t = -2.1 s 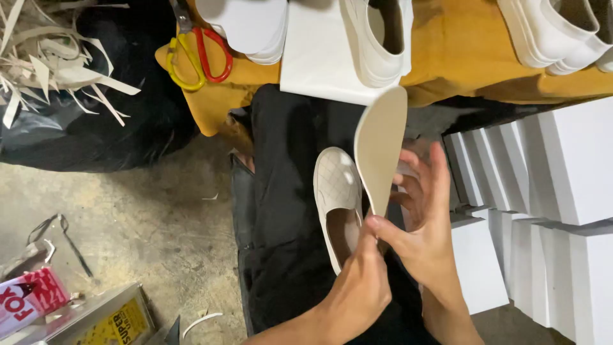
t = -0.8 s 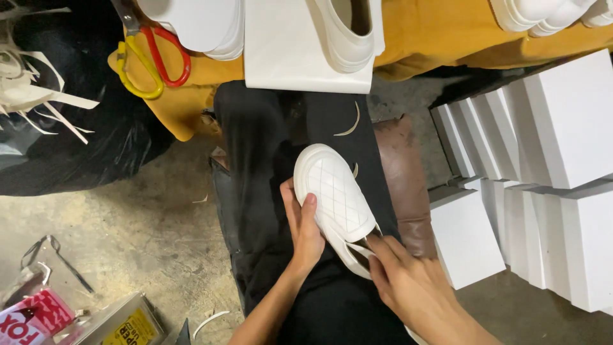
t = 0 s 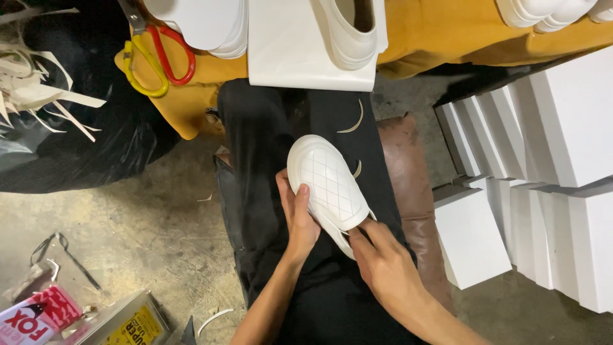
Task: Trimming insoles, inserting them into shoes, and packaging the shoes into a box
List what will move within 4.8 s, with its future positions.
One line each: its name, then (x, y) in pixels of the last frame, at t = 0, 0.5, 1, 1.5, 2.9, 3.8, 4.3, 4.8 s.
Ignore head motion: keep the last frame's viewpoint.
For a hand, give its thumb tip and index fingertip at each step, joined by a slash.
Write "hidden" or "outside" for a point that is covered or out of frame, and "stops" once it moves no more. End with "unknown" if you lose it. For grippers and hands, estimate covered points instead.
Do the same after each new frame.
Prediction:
tan insole: hidden hidden (347, 217) (349, 220) (349, 225) (336, 200) (327, 184) (300, 193)
white slip-on shoe, left foot: (332, 196) (331, 192) (335, 191) (335, 193) (336, 195) (342, 194) (328, 180) (288, 164)
left hand: (304, 186)/(300, 174) (306, 178)/(304, 169) (306, 169)/(306, 166) (311, 168)/(308, 168) (310, 169)/(310, 169) (318, 163)/(314, 158) (284, 125)/(292, 119) (243, 147)/(309, 129)
right hand: (360, 239)/(350, 228) (350, 232)/(343, 223) (358, 253)/(348, 227) (354, 240)/(356, 243) (365, 271)/(364, 272) (359, 223)/(353, 215) (329, 185)/(342, 129) (338, 241)/(324, 259)

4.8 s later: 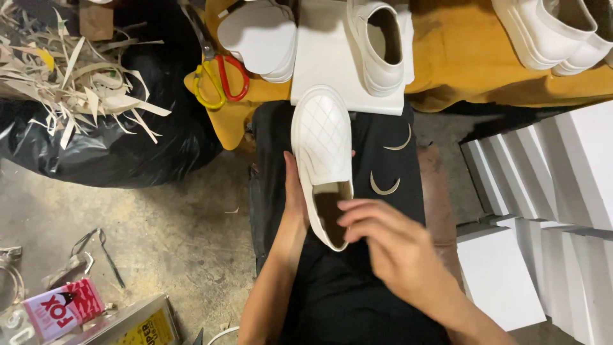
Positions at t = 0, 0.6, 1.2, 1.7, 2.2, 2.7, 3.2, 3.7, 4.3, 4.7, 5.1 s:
tan insole: (328, 199) (334, 139) (342, 52) (340, 45) stops
white slip-on shoe, left foot: (323, 165) (340, 165) (338, 43) (327, 14) (330, 19) stops
white cardboard toe insert: hidden hidden hidden hidden (254, 31) (346, 112) (350, 144) (342, 126) (346, 150) (345, 146) (342, 158)
left hand: (284, 153)/(341, 145) (308, 158)/(307, 137) (312, 20)/(316, 35) (279, 59)/(283, 45) (253, 63)/(262, 55) (357, 170)/(356, 161) (334, 177)/(305, 143) (326, 160)/(311, 137) (333, 169)/(321, 143) (342, 177)/(319, 126) (338, 175)/(334, 148)
right hand: (362, 229)/(348, 243) (349, 196)/(345, 187) (327, 116)/(368, 69) (331, 96)/(361, 58) (344, 161)/(358, 129) (356, 143)/(353, 128) (371, 181)/(397, 126) (369, 154)/(386, 114) (366, 171)/(376, 123) (364, 171)/(382, 126) (367, 182)/(371, 137)

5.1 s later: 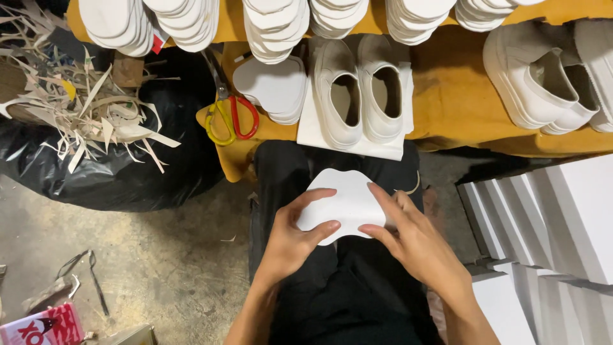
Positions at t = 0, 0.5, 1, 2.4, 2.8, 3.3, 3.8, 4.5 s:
white slip-on shoe, left foot: (338, 95) (338, 95) (338, 95) (338, 95) (338, 95) (338, 95) (333, 79) (337, 89)
white cardboard toe insert: (342, 204) (342, 172) (350, 176) (354, 122) (350, 93) (339, 86) (337, 76) (336, 69)
left hand: (338, 222)/(335, 194) (336, 202)/(309, 170) (332, 202)/(325, 163) (352, 150)/(333, 119) (350, 101)/(327, 89) (331, 106)/(323, 86) (327, 98)/(310, 73) (319, 96)/(315, 87)
right hand: (365, 229)/(370, 184) (359, 201)/(371, 165) (360, 199)/(375, 160) (370, 142)/(371, 118) (365, 100)/(363, 83) (352, 101)/(355, 89) (363, 83)/(363, 76) (357, 87)/(361, 90)

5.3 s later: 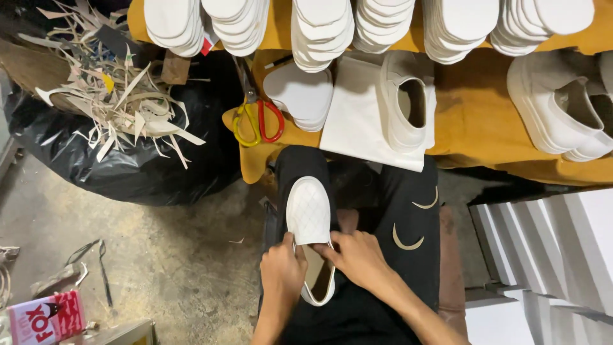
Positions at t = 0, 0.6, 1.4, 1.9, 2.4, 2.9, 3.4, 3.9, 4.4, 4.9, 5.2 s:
white slip-on shoe, left foot: (310, 240) (314, 242) (324, 232) stops
white cardboard toe insert: hidden (297, 88) (351, 191) (381, 201) (374, 199) (376, 198) (379, 186) (411, 171) (429, 187) (417, 194) (412, 187)
white cardboard toe insert: hidden hidden hidden hidden hidden hidden hidden (398, 171) (348, 164) (310, 92) (310, 92)
left hand: (295, 250)/(291, 249) (318, 250)/(289, 222) (322, 214)/(309, 191) (361, 236)/(333, 186) (350, 230)/(332, 194) (351, 229)/(337, 197) (364, 216)/(339, 189) (380, 197)/(363, 169) (315, 177)/(315, 184) (292, 97)/(268, 91) (397, 215)/(385, 174)
right hand: (316, 247)/(334, 253) (305, 119)/(303, 109) (381, 222)/(378, 217) (397, 234)/(432, 192) (395, 238)/(422, 193) (391, 232)/(419, 187) (403, 210)/(418, 183) (427, 198)/(440, 167) (466, 194)/(465, 189) (427, 217)/(455, 182) (427, 211)/(452, 170)

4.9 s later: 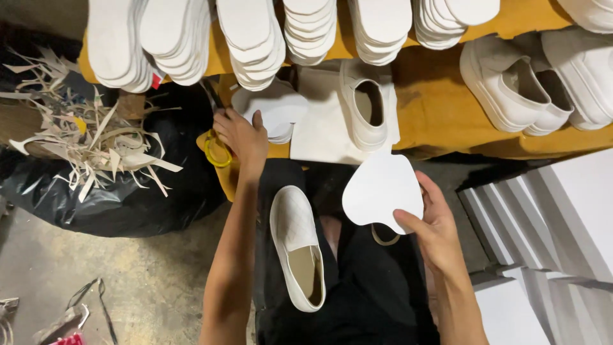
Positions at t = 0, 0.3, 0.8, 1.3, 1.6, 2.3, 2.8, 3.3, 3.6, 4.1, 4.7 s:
white slip-on shoe, right foot: (364, 103) (364, 103) (364, 103) (364, 103) (364, 103) (366, 89) (371, 102) (387, 228) (389, 234) (380, 239) (329, 221)
white cardboard toe insert: (383, 191) (373, 185) (376, 109) (372, 91) (369, 91) (375, 86) (373, 84) hidden hidden hidden hidden
left hand: (256, 113)/(232, 111) (359, 215)/(345, 177) (370, 128)/(354, 120) (367, 100)/(362, 101) (369, 106)/(352, 92) (376, 100)/(369, 92) (361, 104)/(356, 98) (377, 247)/(369, 248) (383, 244)/(364, 227) (362, 253)/(357, 245) (311, 239)/(308, 234)
right hand: (394, 212)/(418, 174) (390, 206)/(410, 163) (389, 119)/(394, 112) (380, 101)/(386, 98) (378, 111)/(381, 87) (385, 99)/(389, 93) (380, 94)/(388, 91) (404, 252)/(410, 242) (406, 252)/(409, 240) (396, 252)/(403, 238) (351, 190)/(349, 177)

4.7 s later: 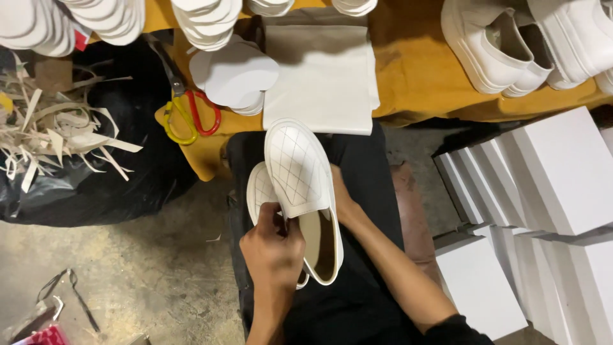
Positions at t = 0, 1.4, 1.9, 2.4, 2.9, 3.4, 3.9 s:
tan insole: (281, 247) (281, 247) (301, 248) (307, 239) (308, 233) stops
white slip-on shoe, left foot: (262, 201) (262, 201) (289, 224) (295, 215) (299, 212) stops
white slip-on shoe, right foot: (305, 199) (363, 201) (352, 217) (339, 210) stops
white shoe box: (561, 171) (561, 171) (561, 171) (561, 171) (561, 171) (565, 174) (567, 184)
left hand: (287, 220)/(284, 214) (364, 236)/(347, 211) (282, 233)/(258, 204) (288, 224)/(264, 197) (290, 229)/(256, 185) (274, 240)/(241, 191) (273, 239)/(245, 196)
right hand: (328, 164)/(325, 149) (377, 218)/(383, 186) (375, 227)/(373, 201) (355, 229)/(360, 199) (540, 210)/(550, 213) (574, 215)/(564, 238) (567, 226)/(547, 227)

